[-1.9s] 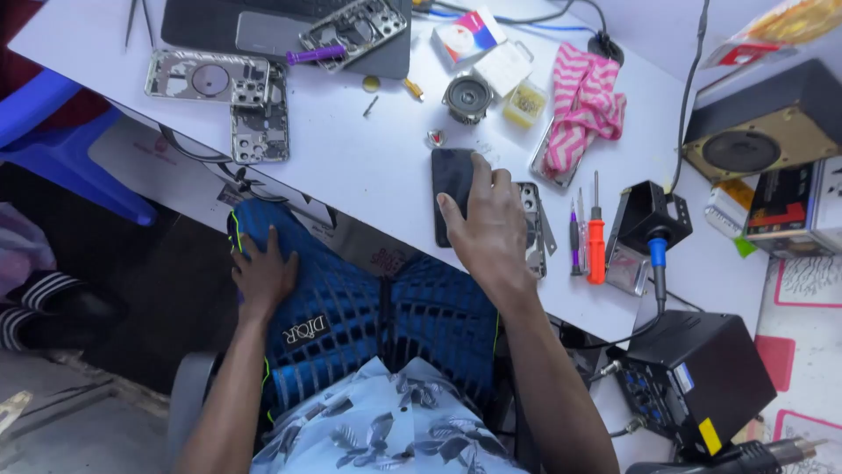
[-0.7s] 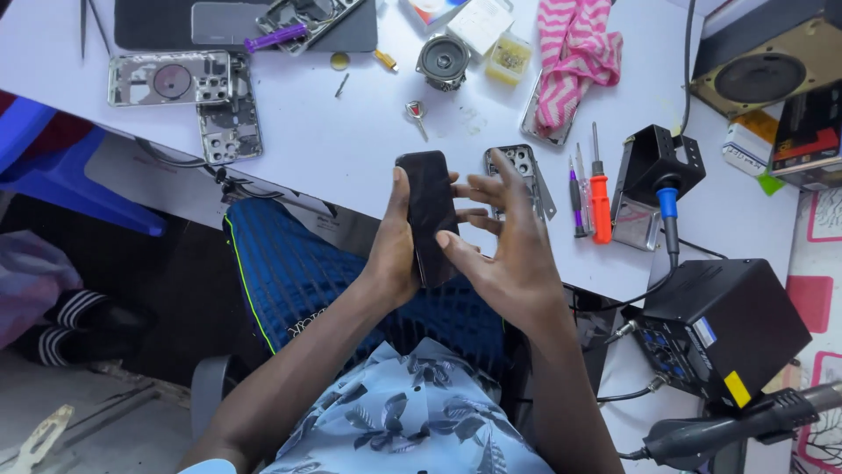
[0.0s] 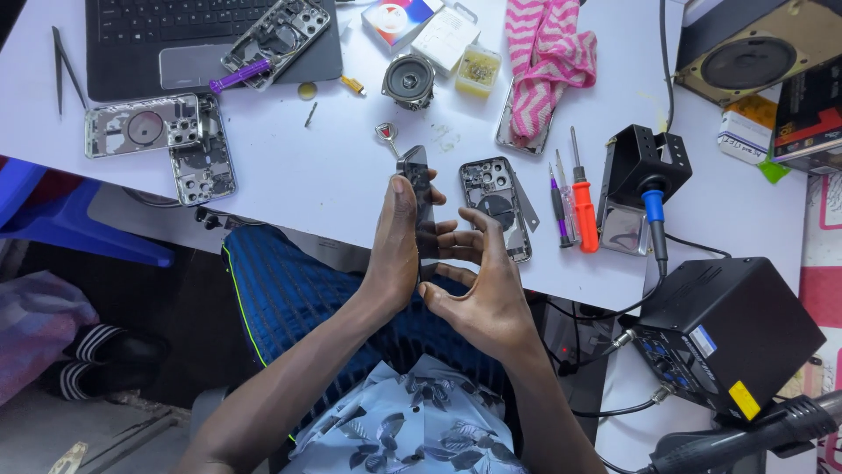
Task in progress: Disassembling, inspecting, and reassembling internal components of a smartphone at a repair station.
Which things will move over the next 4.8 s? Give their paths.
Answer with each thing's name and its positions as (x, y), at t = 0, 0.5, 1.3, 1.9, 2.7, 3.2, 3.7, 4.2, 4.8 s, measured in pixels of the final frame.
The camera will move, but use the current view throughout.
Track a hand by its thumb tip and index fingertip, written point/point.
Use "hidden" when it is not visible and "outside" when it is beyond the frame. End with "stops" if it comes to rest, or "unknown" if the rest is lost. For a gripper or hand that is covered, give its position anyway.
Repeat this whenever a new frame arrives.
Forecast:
smartphone body with battery and logic board: (413, 217) (404, 206) (378, 222) (387, 232) (415, 225) (413, 234) (415, 244) (426, 257) (428, 256)
black smartphone screen panel: (422, 213) (417, 206) (396, 218) (399, 217) (383, 240) (381, 247) (387, 262) (397, 268) (400, 265)
triple-lens camera module: hidden hidden hidden hidden (399, 175) (414, 189) (421, 197) (436, 207) (439, 201)
left hand: (391, 179)/(433, 175) (386, 187)/(431, 179) (358, 202)/(382, 233) (337, 208)/(348, 189) (329, 200)/(421, 182) (383, 231)/(399, 172) (386, 237)/(411, 182) (401, 241)/(430, 193) (401, 238)/(433, 190)
right hand: (420, 295)/(461, 205) (418, 291)/(450, 204) (410, 297)/(432, 219) (404, 289)/(450, 221) (409, 310)/(415, 281) (402, 323)/(391, 304) (471, 288)/(466, 279) (435, 247)/(423, 243) (433, 251)/(428, 249)

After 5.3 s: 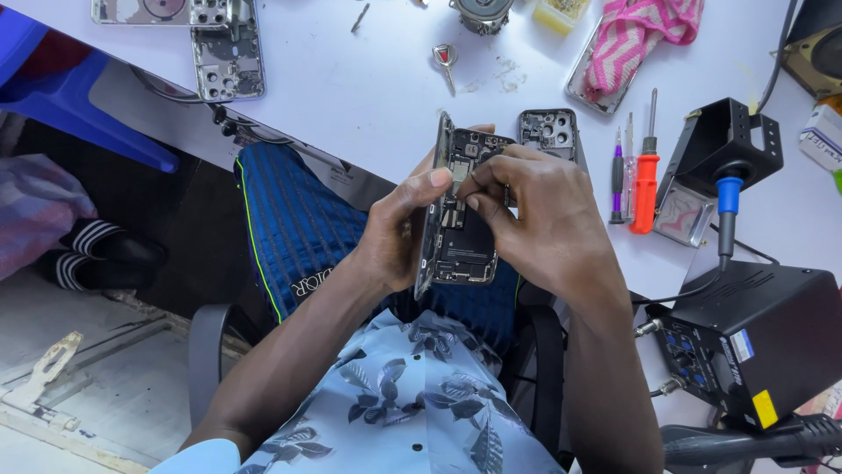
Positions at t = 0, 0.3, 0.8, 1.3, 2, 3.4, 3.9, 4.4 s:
smartphone body with battery and logic board: (470, 207) (465, 211) (469, 200) (462, 192) (461, 191) (459, 190) (452, 193) (445, 173)
black smartphone screen panel: (433, 207) (420, 201) (423, 187) (409, 177) (399, 188) (390, 195) (385, 219) (384, 211)
triple-lens camera module: hidden hidden hidden (491, 138) (489, 139) (482, 138) (472, 130) (459, 125)
left hand: (444, 174)/(491, 130) (423, 164)/(477, 158) (418, 153)/(466, 159) (405, 145)/(460, 136) (397, 157)/(464, 138) (398, 162)/(465, 134) (403, 207)/(453, 94) (394, 236)/(432, 89)
right hand: (475, 199)/(465, 195) (461, 215)/(457, 194) (458, 201)/(460, 191) (475, 198)/(476, 190) (469, 180)/(463, 170) (473, 182)/(468, 170) (437, 166)/(434, 159) (431, 190)/(416, 163)

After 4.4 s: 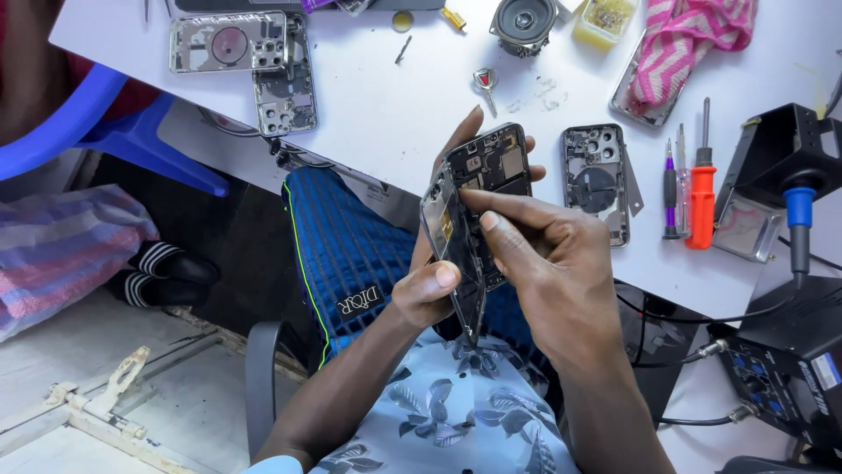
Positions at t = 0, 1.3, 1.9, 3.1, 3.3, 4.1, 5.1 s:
smartphone body with battery and logic board: (497, 201) (481, 211) (469, 229) (486, 234) (487, 236) (482, 240) (475, 241)
black smartphone screen panel: (455, 253) (466, 227) outside (674, 19) stops
triple-lens camera module: (510, 155) (480, 159) (475, 174) (496, 182) (496, 184) (492, 188) (482, 192)
left hand: (453, 268)/(479, 119) (443, 224)/(444, 133) (379, 212)/(456, 137) (438, 247)/(468, 154) (443, 251)/(471, 156) (437, 256)/(466, 159) (442, 265)/(458, 167)
right hand: (480, 216)/(463, 189) (477, 283)/(479, 256) (754, 16)/(754, 26) (477, 214)/(495, 211) (480, 210)/(499, 207) (496, 223)/(503, 211) (496, 230)/(488, 218)

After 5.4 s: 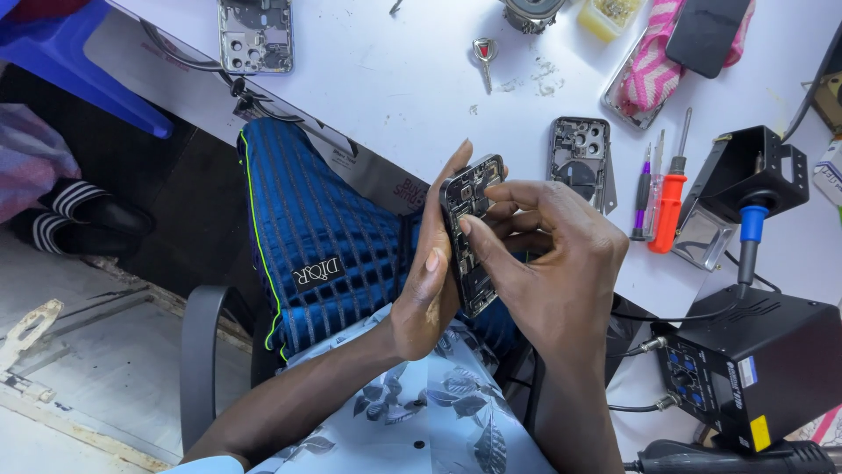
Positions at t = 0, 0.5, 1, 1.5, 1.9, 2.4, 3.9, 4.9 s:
smartphone body with battery and logic board: (474, 234) (478, 238) (477, 240) (474, 242) (478, 242) (491, 238) (494, 245) (487, 240)
triple-lens camera module: (491, 176) (497, 181) (495, 183) (490, 186) (494, 188) (510, 180) (513, 188) (505, 182)
left hand: (438, 249)/(468, 143) (438, 249)/(466, 147) (442, 260)/(466, 150) (443, 281)/(465, 156) (448, 289)/(472, 163) (465, 257)/(482, 156) (459, 251)/(489, 161) (471, 226)/(482, 148)
right hand: (468, 216)/(490, 195) (502, 211)/(482, 203) (504, 219)/(484, 211) (493, 219)/(486, 208) (485, 223)/(488, 213) (500, 216)/(496, 206) (508, 228)/(499, 208) (511, 226)/(505, 205)

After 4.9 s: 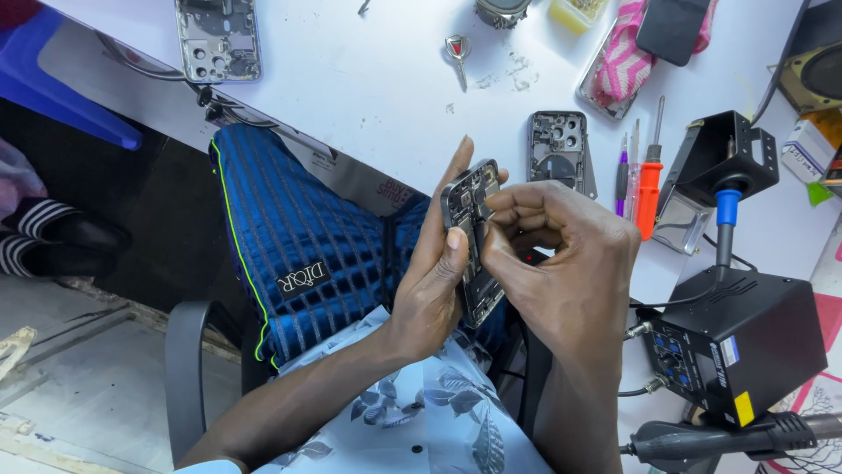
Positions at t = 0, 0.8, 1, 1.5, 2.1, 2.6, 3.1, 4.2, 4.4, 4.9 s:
triple-lens camera module: (488, 183) (487, 184) (488, 185) (490, 187) (488, 188) (491, 195) (501, 203) (524, 206) (531, 199) (572, 189)
left hand: (456, 231)/(463, 149) (451, 230)/(460, 146) (452, 233)/(461, 146) (463, 247)/(460, 148) (450, 245)/(457, 144) (436, 250)/(458, 141) (437, 254)/(465, 142) (443, 250)/(468, 136) (436, 249)/(461, 136) (423, 234)/(434, 130)
right hand: (496, 226)/(489, 205) (471, 222)/(488, 209) (490, 207)/(488, 206) (498, 210)/(496, 217) (482, 215)/(487, 209) (485, 228)/(493, 225) (478, 245)/(521, 206) (528, 211)/(533, 214) (565, 201)/(563, 197) (612, 201)/(609, 195)

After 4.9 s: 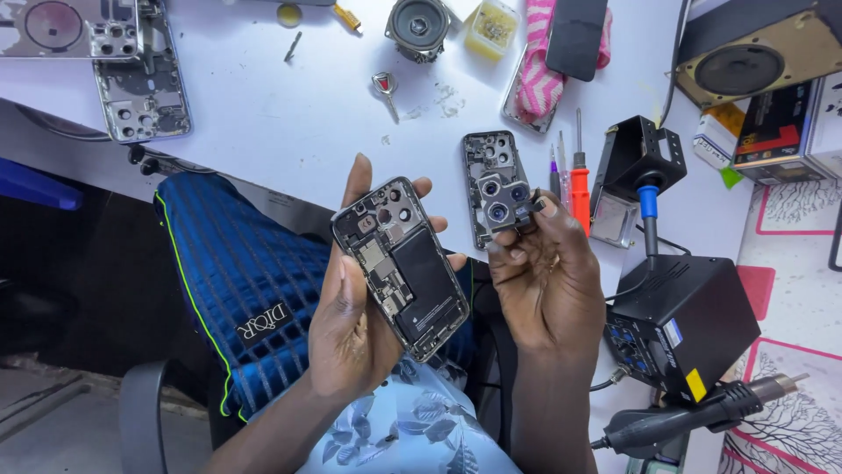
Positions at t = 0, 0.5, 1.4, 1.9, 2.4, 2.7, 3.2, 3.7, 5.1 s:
smartphone body with battery and logic board: (401, 269) (408, 264) (333, 277) (330, 278) (320, 280) (323, 282) (323, 287) (328, 292) (311, 296)
triple-lens camera module: (504, 203) (518, 204) (559, 191) (526, 159) (512, 166) (515, 168) (514, 160) stops
left hand: (354, 267)/(364, 164) (355, 246)/(374, 156) (285, 257)/(303, 195) (283, 258)/(303, 199) (270, 260)/(292, 205) (275, 262)/(297, 205) (274, 268)/(294, 209) (279, 272)/(300, 212) (261, 281)/(282, 217)
right hand: (540, 210)/(537, 204) (558, 213)/(556, 201) (584, 196)/(585, 194) (539, 158)/(534, 157) (512, 163)/(508, 161) (509, 165)/(506, 164) (532, 169)/(525, 146) (520, 175)/(511, 151) (503, 160)/(512, 152)

